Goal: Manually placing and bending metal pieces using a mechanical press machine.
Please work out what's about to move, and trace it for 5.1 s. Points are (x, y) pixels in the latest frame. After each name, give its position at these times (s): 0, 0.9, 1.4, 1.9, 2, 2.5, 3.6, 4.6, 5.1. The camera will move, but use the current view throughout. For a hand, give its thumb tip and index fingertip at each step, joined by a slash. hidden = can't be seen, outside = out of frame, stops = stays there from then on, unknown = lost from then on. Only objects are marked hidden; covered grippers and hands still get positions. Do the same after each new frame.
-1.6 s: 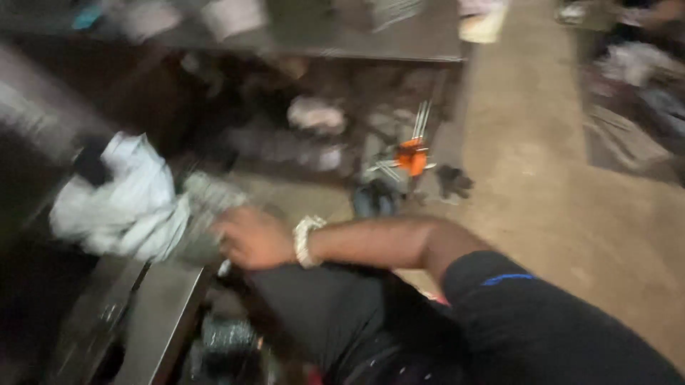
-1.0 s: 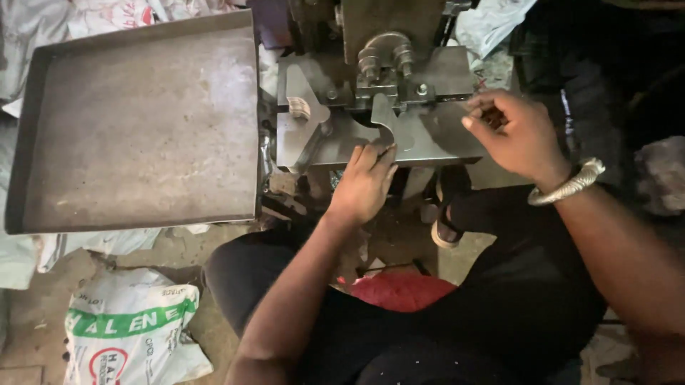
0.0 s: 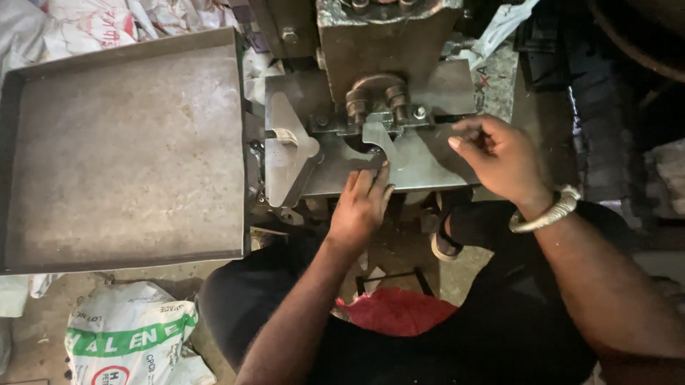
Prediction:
flat V-shaped metal plate: (390, 153) (384, 164) (379, 192) (383, 160) (381, 159) (388, 167) (456, 119) stops
flat V-shaped metal plate: (303, 147) (303, 147) (303, 147) (302, 141) (301, 142) (346, 153) (390, 151) (386, 172) (374, 209)
left hand: (391, 189)/(384, 164) (389, 193)/(386, 167) (322, 176)/(311, 149) (299, 177)/(290, 152) (296, 179)/(288, 151) (370, 205)/(374, 175) (389, 187)/(387, 162) (316, 169)/(295, 144) (302, 175)/(295, 149)
right hand: (453, 142)/(455, 128) (408, 178)/(393, 148) (385, 180)/(380, 182) (389, 136)/(383, 148) (389, 138)/(384, 150) (405, 155)/(400, 160) (461, 104)/(470, 95) (389, 160)/(384, 171) (373, 187)/(371, 197)

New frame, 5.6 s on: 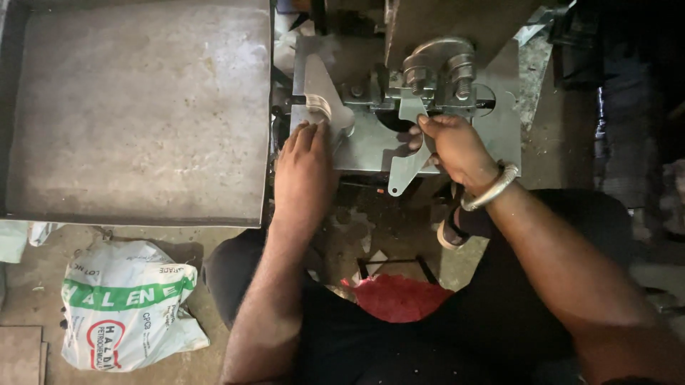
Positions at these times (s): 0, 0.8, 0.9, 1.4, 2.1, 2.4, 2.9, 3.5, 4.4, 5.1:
flat V-shaped metal plate: (416, 143) (418, 156) (446, 166) (499, 116) (498, 105) (498, 105) (498, 105) (498, 105) hidden hidden
flat V-shaped metal plate: (337, 113) (381, 143) (415, 149) (422, 135) (431, 139) (414, 176) (414, 148) (447, 163) (502, 108) (502, 108)
flat V-shaped metal plate: hidden (333, 119) (333, 119) (333, 119) (333, 119) (333, 119) (331, 118) (417, 142) (421, 135) (417, 135)
left hand: (322, 158)/(321, 122) (391, 192)/(399, 163) (407, 187)/(413, 161) (417, 176)/(420, 147) (420, 180)/(424, 153) (383, 180)/(364, 133) (319, 151)/(315, 122) (397, 185)/(406, 162) (416, 178)/(419, 150) (417, 177)/(412, 159)
right hand: (421, 119)/(414, 134) (435, 140)/(428, 146) (457, 146)/(451, 150) (506, 100)/(506, 94) (445, 166)/(435, 130) (418, 174)/(409, 173) (418, 127)/(406, 138) (454, 146)/(450, 147) (508, 98)/(517, 83) (423, 174)/(409, 143)

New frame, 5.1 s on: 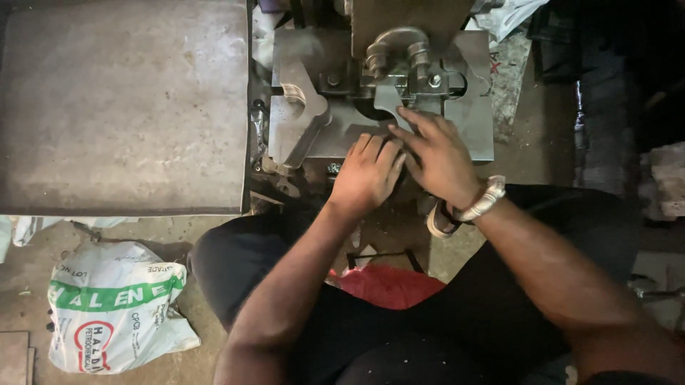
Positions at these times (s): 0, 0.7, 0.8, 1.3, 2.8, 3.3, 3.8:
flat V-shaped metal plate: (398, 118) (404, 129) (404, 131) (398, 126) (481, 85) stops
flat V-shaped metal plate: (310, 105) (321, 102) (321, 103) (369, 119) (391, 164) (400, 130) (396, 132)
flat V-shaped metal plate: hidden hidden hidden (313, 100) (313, 100) (318, 102) (357, 116)
left hand: (401, 161)/(396, 142) (313, 140)/(306, 112) (310, 138)/(306, 112) (368, 161)/(369, 128) (387, 157)/(375, 124) (309, 140)/(303, 112) (338, 151)/(342, 122)
right hand: (407, 157)/(392, 126) (405, 109)/(398, 120) (405, 110)/(397, 120) (407, 117)/(402, 121) (406, 160)/(398, 143) (405, 112)/(395, 124) (401, 113)/(396, 120)

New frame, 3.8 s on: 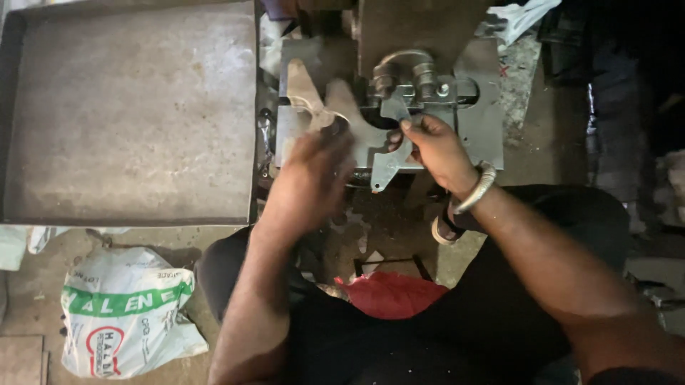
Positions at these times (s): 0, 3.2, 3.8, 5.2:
flat V-shaped metal plate: (360, 128) (398, 160) (508, 140) (499, 104)
right hand: (405, 122)/(400, 129) (408, 141)/(402, 154) (511, 125)/(513, 119) (458, 139)/(475, 123)

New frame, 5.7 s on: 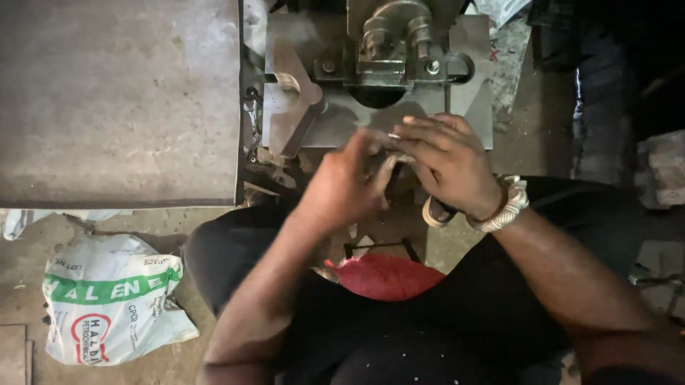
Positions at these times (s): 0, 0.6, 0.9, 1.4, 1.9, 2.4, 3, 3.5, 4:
flat V-shaped metal plate: (394, 156) (399, 118) (403, 118) (501, 111) (486, 71) (486, 71) (486, 71) (486, 71) hidden
flat V-shaped metal plate: (306, 92) (313, 90) (317, 86) (413, 112) (411, 112) (398, 114) (399, 114) (400, 116) (476, 114)
flat V-shaped metal plate: hidden hidden hidden (317, 97) (317, 97) (317, 97) (314, 81) (313, 84) (388, 110)
left hand: (393, 163)/(382, 132) (303, 132)/(300, 101) (318, 132)/(319, 100) (409, 151)/(411, 124) (406, 153)/(409, 123) (401, 155)/(394, 125) (305, 119)/(301, 95) (300, 122)/(301, 95) (375, 146)/(380, 119)
right hand: (412, 159)/(398, 143) (403, 102)/(396, 111) (405, 107)/(400, 112) (504, 94)/(503, 93) (495, 70)/(501, 56) (412, 146)/(400, 119) (403, 92)/(396, 105) (403, 98)/(397, 106) (481, 105)/(476, 106)

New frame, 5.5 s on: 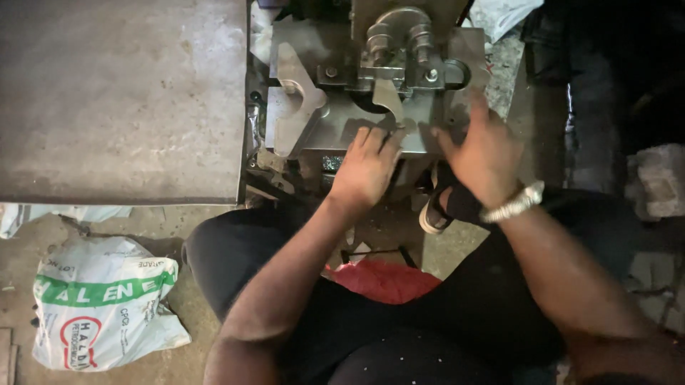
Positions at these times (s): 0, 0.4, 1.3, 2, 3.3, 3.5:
flat V-shaped metal plate: (396, 115) (398, 158) (394, 123) (487, 101) (478, 77) (478, 77)
flat V-shaped metal plate: (308, 98) (308, 98) (338, 102) (402, 112) (400, 135) (391, 122)
left hand: (398, 155)/(399, 130) (366, 145)/(349, 107) (331, 138)/(331, 112) (397, 151)/(398, 123) (321, 119)/(307, 94) (306, 129)/(299, 104)
right hand: (433, 138)/(474, 93) (405, 162)/(399, 159) (398, 106)/(391, 117) (502, 90)/(499, 94) (405, 125)/(397, 135) (399, 106)/(388, 117)

